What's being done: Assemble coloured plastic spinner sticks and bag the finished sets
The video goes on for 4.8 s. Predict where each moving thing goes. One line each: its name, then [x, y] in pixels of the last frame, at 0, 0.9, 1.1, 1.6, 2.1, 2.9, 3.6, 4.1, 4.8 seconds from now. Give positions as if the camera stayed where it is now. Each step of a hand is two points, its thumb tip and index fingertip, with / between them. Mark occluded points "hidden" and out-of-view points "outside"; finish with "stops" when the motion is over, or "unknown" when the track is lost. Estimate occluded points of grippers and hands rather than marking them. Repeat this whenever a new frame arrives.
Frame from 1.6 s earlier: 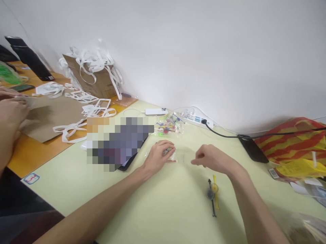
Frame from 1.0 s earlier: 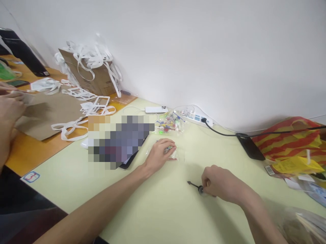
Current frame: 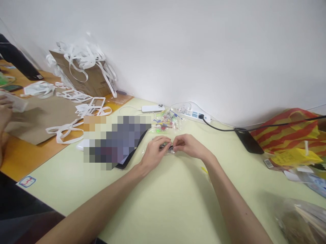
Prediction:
yellow spinner stick: [206, 171] [206, 171] [206, 171] [206, 171] [201, 174] [176, 157] [171, 159] [170, 159] hidden
clear bag of coloured spinners: [168, 150] [168, 151] [168, 151] [168, 150] [169, 152] [170, 155] stops
left hand: [171, 144]/[173, 145] [171, 144]/[173, 145] [172, 144]/[173, 145] [171, 145]/[173, 146] [172, 146]/[174, 147] [176, 150]/[178, 152] stops
right hand: [175, 149]/[174, 150] [171, 152]/[171, 150] [171, 151]/[174, 152] [206, 150]/[206, 154] [211, 177]/[210, 173] [178, 160]/[176, 159] [179, 157]/[176, 158] [178, 159]/[176, 162] [178, 161]/[178, 163]

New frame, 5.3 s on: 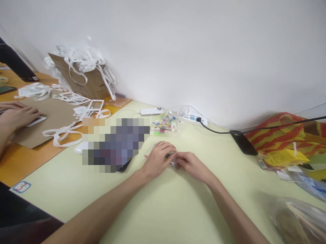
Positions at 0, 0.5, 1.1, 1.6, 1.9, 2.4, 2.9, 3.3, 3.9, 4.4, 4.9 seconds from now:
clear bag of coloured spinners: [172, 160] [173, 161] [169, 170] [172, 174] [173, 172] [179, 171] [184, 180] [188, 181] [189, 182] [189, 184] [188, 184]
left hand: [176, 153]/[179, 155] [177, 160]/[179, 152] [172, 149]/[174, 151] [174, 152]/[175, 155] [175, 150]/[176, 156] [180, 154]/[184, 156] [185, 159]/[186, 165] [184, 157]/[181, 161] [185, 158]/[181, 160] [183, 157]/[183, 156] [179, 156]/[184, 159]
right hand: [178, 161]/[176, 167] [178, 171]/[181, 176] [195, 165]/[193, 168] [197, 161]/[194, 164] [198, 160]/[194, 163] [204, 153]/[201, 147] [203, 169]/[201, 176] [204, 169]/[202, 177] [207, 167]/[205, 173] [207, 168]/[203, 165] [208, 170]/[203, 170]

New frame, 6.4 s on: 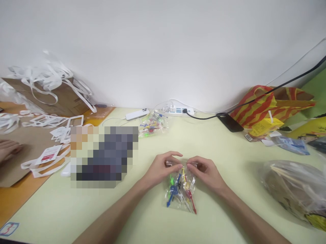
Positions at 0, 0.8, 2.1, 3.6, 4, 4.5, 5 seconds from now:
clear bag of coloured spinners: [181, 186] [182, 187] [179, 170] [192, 131] [196, 124] [200, 123] [200, 123]
clear plastic spinner bag: [148, 129] [148, 129] [148, 129] [149, 138] [166, 147] [176, 151] [176, 152]
blue spinner stick: hidden hidden hidden [145, 134] [162, 142] [170, 149] [172, 148]
bunch of coloured spinner sticks: hidden hidden hidden [152, 140] [168, 148] [176, 153] [176, 154]
left hand: [183, 166]/[183, 158] [181, 165]/[180, 160] [172, 153]/[169, 151] [157, 149]/[158, 145] [168, 157]/[173, 152] [173, 161]/[174, 142] [168, 160]/[171, 139]
right hand: [188, 166]/[185, 167] [189, 166]/[186, 169] [186, 171]/[184, 157] [186, 145]/[188, 136] [188, 131]/[192, 124] [192, 155]/[190, 153] [197, 151]/[196, 156]

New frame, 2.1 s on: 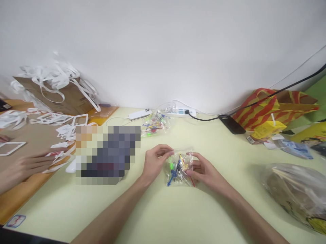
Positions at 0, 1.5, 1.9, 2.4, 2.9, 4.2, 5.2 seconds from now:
clear bag of coloured spinners: [180, 169] [194, 132] [198, 125] [203, 124] stops
clear plastic spinner bag: [151, 129] [151, 138] [167, 147] [178, 151] [181, 152] [187, 162] [187, 163]
blue spinner stick: hidden [148, 133] [164, 141] [172, 148] [174, 147] [175, 148] [180, 157]
bunch of coloured spinner sticks: hidden [154, 139] [171, 148] [178, 153] [178, 153] [189, 164] [191, 164]
left hand: [174, 153]/[171, 150] [160, 148]/[161, 144] [170, 156]/[175, 151] [174, 160]/[176, 142] [170, 159]/[173, 139] [175, 162]/[179, 145] [171, 156]/[172, 142]
right hand: [187, 170]/[186, 157] [188, 146]/[190, 136] [190, 131]/[194, 125] [194, 155]/[192, 153] [199, 151]/[198, 157] [204, 148]/[199, 152] [197, 153]/[193, 152]

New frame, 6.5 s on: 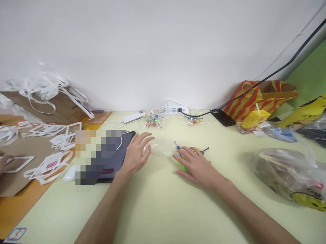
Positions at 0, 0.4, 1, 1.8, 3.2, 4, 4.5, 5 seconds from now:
clear plastic spinner bag: [160, 147] [158, 140] stops
blue spinner stick: [178, 148] [178, 147] [186, 150] [183, 153] [187, 155] [178, 160] [177, 160] [175, 159]
bunch of coloured spinner sticks: [194, 156] [193, 156] [207, 150] stops
left hand: [149, 147]/[157, 140] [162, 154]/[162, 142] [159, 153]/[159, 142] [172, 158]/[178, 154] [177, 163]/[180, 149] [177, 164]/[183, 156] [176, 164]/[181, 156] [175, 162]/[179, 159]
right hand: [178, 172]/[173, 159] [185, 164]/[180, 161] [198, 153]/[196, 158] [189, 156]/[180, 159] [187, 157]/[185, 155] [180, 163]/[178, 157] [179, 164]/[180, 158] [183, 156]/[181, 156]

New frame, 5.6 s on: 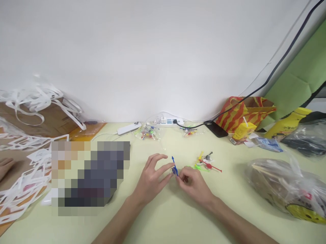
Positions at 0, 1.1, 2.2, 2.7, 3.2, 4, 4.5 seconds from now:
left hand: [170, 173]/[176, 166] [173, 177]/[176, 171] [175, 177]/[176, 177] [174, 177]/[177, 175] [174, 176]/[177, 176] [175, 176]/[177, 177] [175, 176]/[173, 178]

